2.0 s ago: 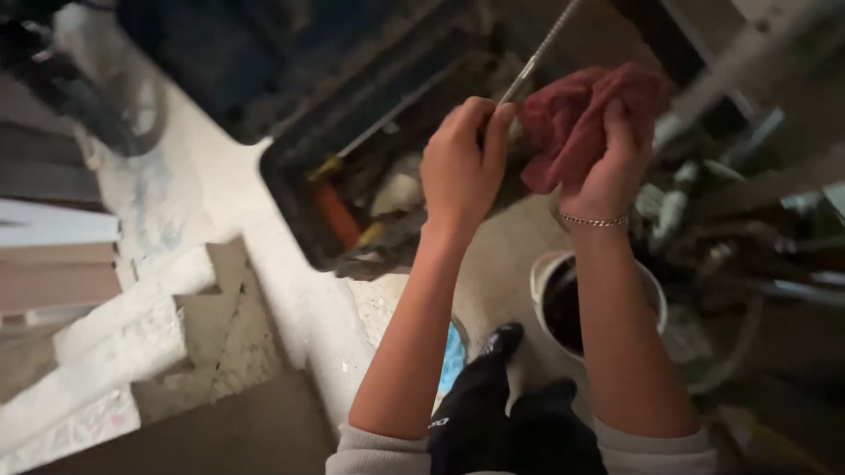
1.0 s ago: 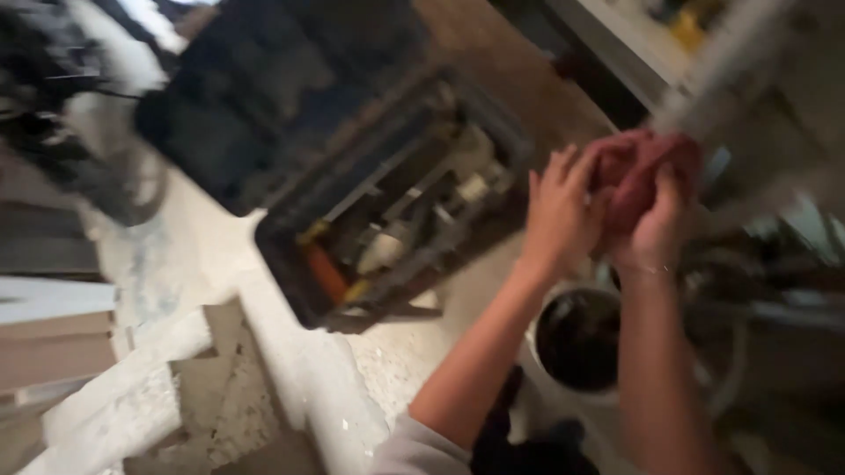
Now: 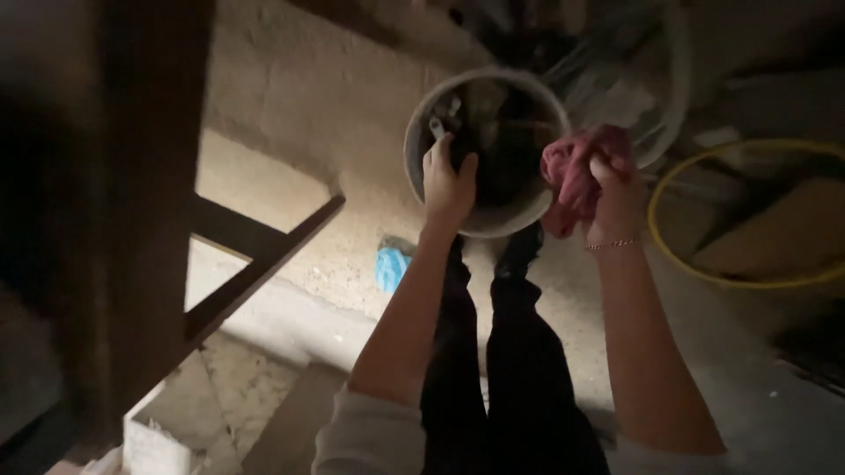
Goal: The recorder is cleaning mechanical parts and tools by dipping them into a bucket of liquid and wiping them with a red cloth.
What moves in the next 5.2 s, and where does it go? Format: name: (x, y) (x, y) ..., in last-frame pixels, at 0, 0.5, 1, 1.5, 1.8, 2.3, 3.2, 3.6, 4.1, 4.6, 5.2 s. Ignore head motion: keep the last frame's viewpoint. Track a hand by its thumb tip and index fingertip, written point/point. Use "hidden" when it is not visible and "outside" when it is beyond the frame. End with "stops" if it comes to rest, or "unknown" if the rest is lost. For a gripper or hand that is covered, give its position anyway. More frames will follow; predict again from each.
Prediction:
red cloth: (576, 174) (524, 204) (522, 195) (526, 203) (562, 193) (547, 194) (550, 200) (513, 208) (515, 233) (580, 212) (520, 198)
dark-handled tin snips: hidden hidden hidden hidden hidden hidden hidden (493, 218) (503, 194) (452, 195) (473, 246)
left hand: (473, 155)/(447, 132) (464, 159)/(461, 132) (464, 128)/(458, 115) (483, 161)/(480, 151) (470, 182)/(458, 176) (475, 184)/(479, 186) (484, 194)/(491, 193) (482, 243)/(484, 242) (477, 176)/(497, 177) (406, 173)/(476, 178) (430, 202)/(493, 188)
right hand: (597, 159)/(596, 143) (535, 189)/(531, 179) (530, 182)/(525, 174) (536, 189)/(527, 183) (579, 193)/(588, 171) (564, 195)/(562, 179) (571, 193)/(575, 173) (527, 180)/(512, 179) (533, 190)/(528, 217) (662, 197)/(608, 207) (507, 188)/(506, 165)

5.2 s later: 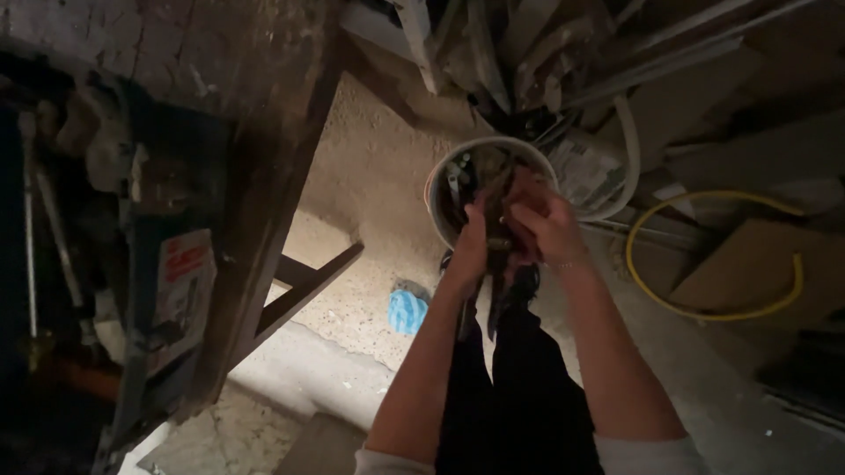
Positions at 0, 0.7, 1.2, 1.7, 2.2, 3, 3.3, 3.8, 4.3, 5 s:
red cloth: (526, 211) (573, 193) (570, 159) (593, 165) (544, 189) (548, 165) (527, 188) (546, 185) (514, 195) (509, 193)
dark-handled tin snips: (494, 237) (513, 234) (547, 230) (538, 242) (516, 215) (525, 217) (522, 200) (505, 205) (488, 187) (432, 185)
left hand: (465, 201)/(507, 199) (490, 194)/(536, 222) (551, 234)/(537, 218) (549, 257)/(538, 225) (537, 236)/(525, 197) (532, 237)/(524, 174) (523, 238)/(510, 179) (516, 212)/(506, 173) (482, 178)/(492, 177) (437, 159)/(468, 154)
right hand: (516, 202)/(514, 189) (611, 173)/(567, 150) (593, 165)/(580, 155) (637, 145)/(624, 141) (541, 180)/(545, 166) (531, 170)/(548, 159) (514, 192)/(526, 155) (554, 165)/(550, 167) (497, 205)/(515, 178) (493, 234)/(501, 209)

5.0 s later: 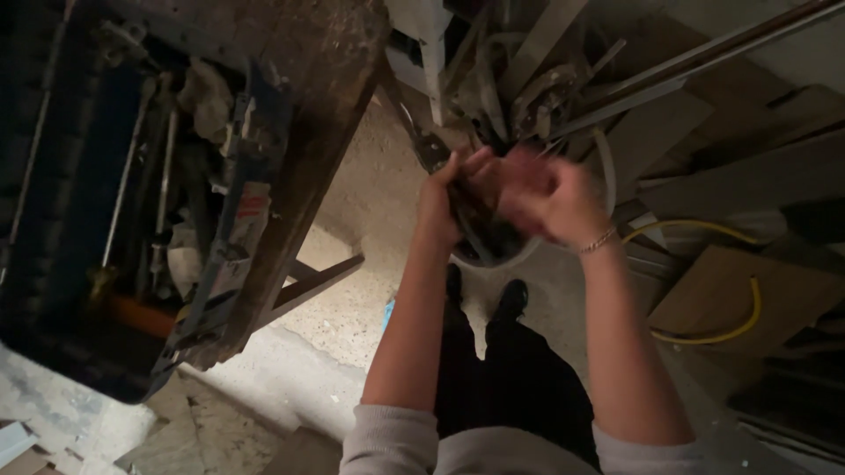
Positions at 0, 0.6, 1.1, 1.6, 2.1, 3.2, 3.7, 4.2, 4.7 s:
red cloth: (518, 182) (489, 167) (175, 152) (215, 168) (452, 164) (548, 246) (553, 244) (532, 252) (559, 246)
dark-handled tin snips: (446, 178) (411, 137) (137, 141) (159, 203) hidden hidden hidden hidden hidden
silver locking pliers: hidden hidden hidden hidden hidden hidden hidden (497, 234) (530, 261)
left hand: (452, 155)/(481, 152) (423, 115)/(431, 95) (182, 155)/(118, 138) (193, 217)/(132, 193) (432, 146)/(422, 115) (512, 255)/(494, 241) (497, 252)/(497, 252) (491, 247)/(487, 246) (517, 272)/(521, 260)
right hand: (503, 217)/(510, 197) (472, 148)/(484, 147) (141, 109)/(132, 110) (194, 129)/(186, 117) (453, 134)/(444, 111) (557, 240)/(557, 232) (562, 239)/(566, 228) (542, 246)/(539, 241) (552, 216)/(560, 216)

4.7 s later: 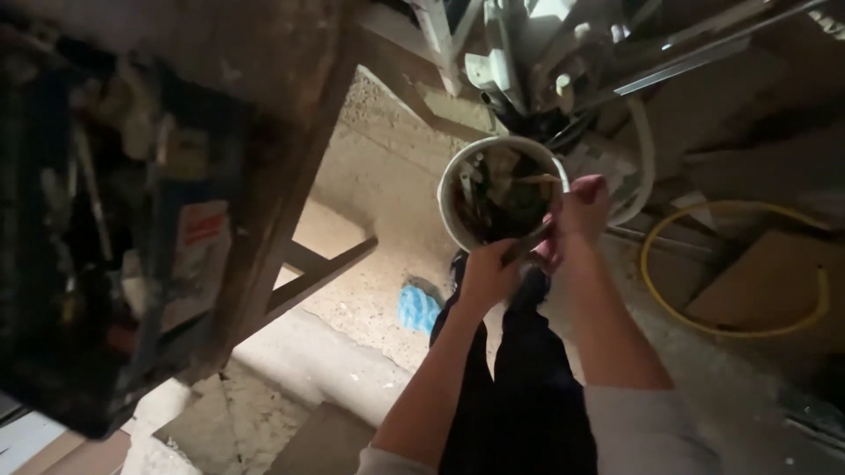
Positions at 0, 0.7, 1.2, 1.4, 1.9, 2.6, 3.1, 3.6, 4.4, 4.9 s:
red cloth: (568, 218) (543, 213) (548, 214) (581, 206) (544, 203) (510, 216) (552, 224) (588, 192) (517, 200) (334, 181)
silver locking pliers: (528, 243) (536, 183) (524, 193) (538, 203) (518, 186) (479, 194) (523, 193) (550, 231) (482, 187) (194, 180)
left hand: (514, 256)/(519, 241) (515, 208)/(514, 192) (514, 238)/(506, 230) (526, 249)/(519, 236) (518, 226)/(507, 218) (495, 203)/(518, 193) (524, 198)/(535, 197) (561, 218)/(560, 224) (468, 152)/(490, 159) (288, 172)/(226, 119)
right hand: (560, 184)/(570, 183) (549, 215)/(543, 203) (553, 200)/(553, 212) (596, 185)/(588, 183) (530, 212)/(533, 198) (525, 243)/(528, 214) (568, 202)/(558, 207) (620, 157)/(590, 164) (520, 175)/(517, 204) (334, 142)/(328, 146)

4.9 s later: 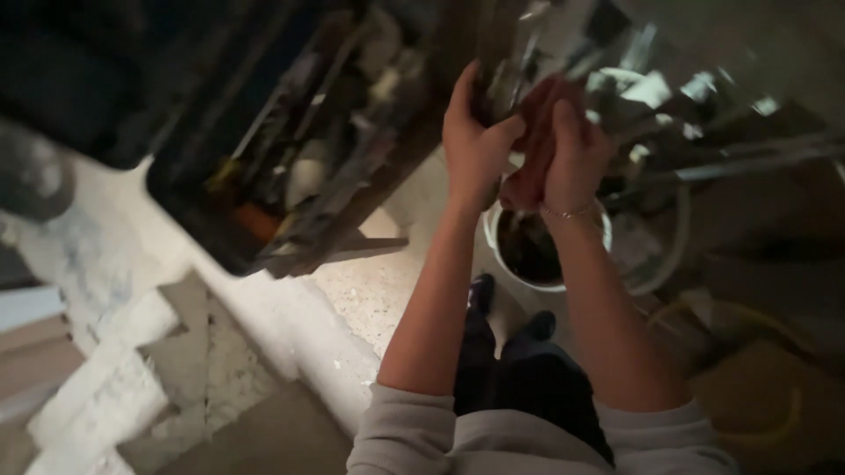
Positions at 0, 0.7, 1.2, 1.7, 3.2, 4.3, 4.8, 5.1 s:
red cloth: (537, 139) (415, 104) (557, 134) (620, 279) (561, 296) (619, 233) (636, 223) (656, 224)
silver locking pliers: (502, 86) (353, 117) (325, 173) stops
large adjustable wrench: hidden hidden hidden hidden hidden (588, 269) (620, 246) (626, 247)
left hand: (512, 119)/(481, 66) (363, 128)/(342, 89) (537, 127)/(530, 90) (545, 239)/(537, 230) (514, 280)/(508, 283) (598, 260)/(583, 261) (592, 191)/(614, 205) (621, 192)/(622, 196)
right hand: (565, 107)/(542, 113) (429, 63)/(419, 57) (594, 105)/(563, 97) (645, 265)/(627, 255) (582, 290)/(566, 283) (625, 235)/(618, 235) (621, 239)/(626, 229) (640, 244)/(657, 218)

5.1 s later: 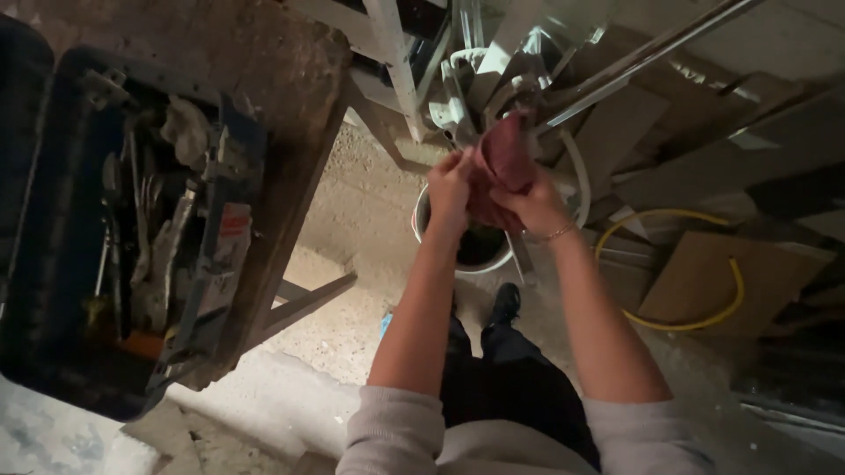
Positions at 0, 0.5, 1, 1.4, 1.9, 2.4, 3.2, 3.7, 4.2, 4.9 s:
red cloth: (502, 165) (557, 163) (509, 111) (516, 110) (537, 115) (463, 93) (209, 126) (259, 107) (500, 136) (507, 237)
large adjustable wrench: (491, 195) (442, 165) (477, 140) (445, 195) (420, 180) (408, 177) (153, 249) (169, 280) (169, 280) hidden
left hand: (466, 148)/(471, 152) (397, 132)/(422, 127) (490, 147)/(486, 127) (472, 146)/(434, 115) (419, 130)/(393, 105) (420, 132)/(384, 101) (52, 192)/(0, 193) (110, 182)/(60, 181) (438, 156)/(411, 136) (457, 266)/(448, 258)
right hand: (495, 188)/(502, 159) (553, 195)/(555, 153) (497, 117)/(505, 89) (501, 131)/(517, 93) (531, 154)/(507, 86) (449, 101)/(467, 79) (195, 144)/(180, 151) (266, 117)/(239, 94) (503, 157)/(498, 109) (510, 247)/(513, 233)

